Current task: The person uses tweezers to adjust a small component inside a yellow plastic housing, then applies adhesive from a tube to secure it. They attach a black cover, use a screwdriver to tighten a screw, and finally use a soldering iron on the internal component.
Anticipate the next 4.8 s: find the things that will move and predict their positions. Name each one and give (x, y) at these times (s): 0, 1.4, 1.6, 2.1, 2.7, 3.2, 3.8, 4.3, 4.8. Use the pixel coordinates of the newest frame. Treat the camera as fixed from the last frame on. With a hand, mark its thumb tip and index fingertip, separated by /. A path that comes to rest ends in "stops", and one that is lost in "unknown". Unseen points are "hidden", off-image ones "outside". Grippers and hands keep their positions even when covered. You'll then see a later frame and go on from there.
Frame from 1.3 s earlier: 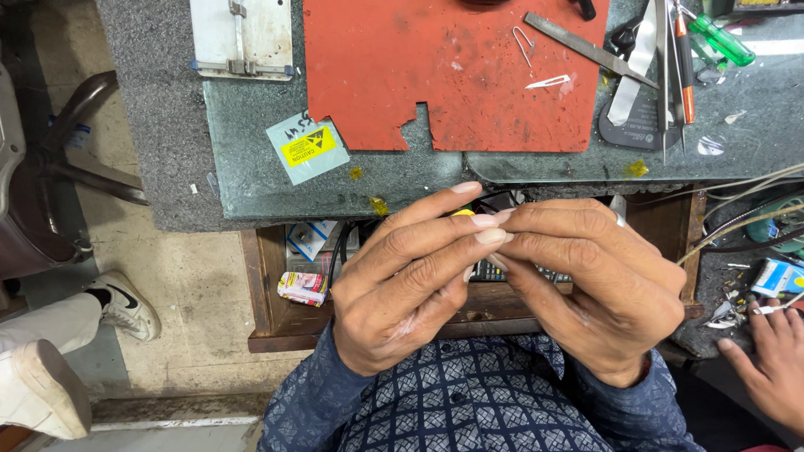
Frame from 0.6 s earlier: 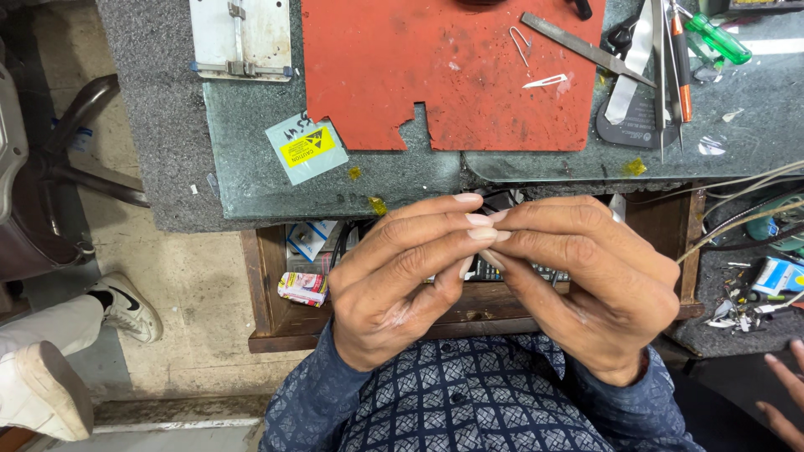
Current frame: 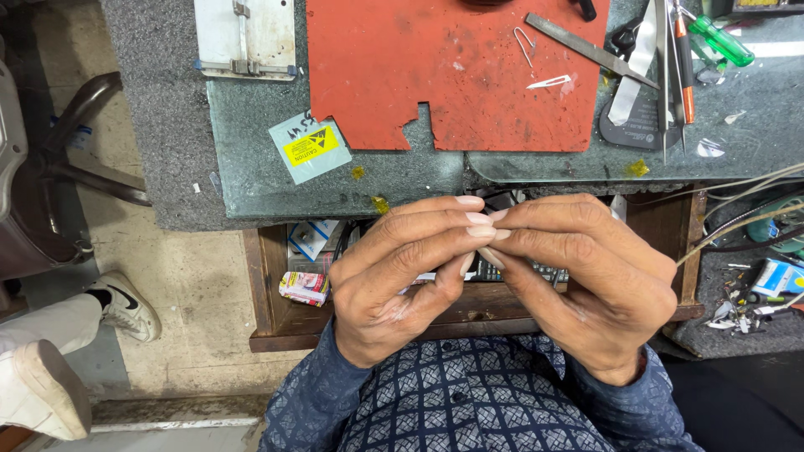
small blue circuit board with yellow battery: hidden (422, 132) (422, 131) (421, 129) (419, 131) (456, 86) (446, 86) (437, 80) (443, 79)
black soldering iron: hidden outside outside outside outside (713, 5) (674, 67) (605, 155) (568, 151)
left hand: (472, 250)/(479, 229) (423, 144)/(427, 112) (424, 144)/(427, 112) (424, 144)/(425, 111) (421, 144)/(425, 111) (457, 98)/(468, 53) (450, 100)/(459, 59) (440, 92)/(445, 47) (444, 99)/(452, 56)
right hand: (491, 246)/(506, 226) outside outside outside outside outside (740, 28)/(669, 63) (567, 118)/(566, 99) (522, 145)/(538, 106)

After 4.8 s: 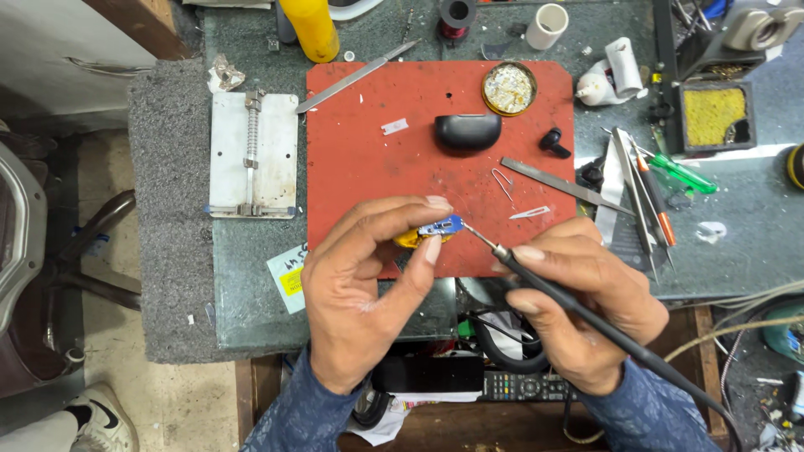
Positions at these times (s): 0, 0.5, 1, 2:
black soldering iron: (565, 301) (550, 304) (547, 305) (576, 302)
right hand: (516, 291)/(527, 255) (495, 288)/(510, 258) (492, 291)/(505, 259) (532, 266)/(542, 244)

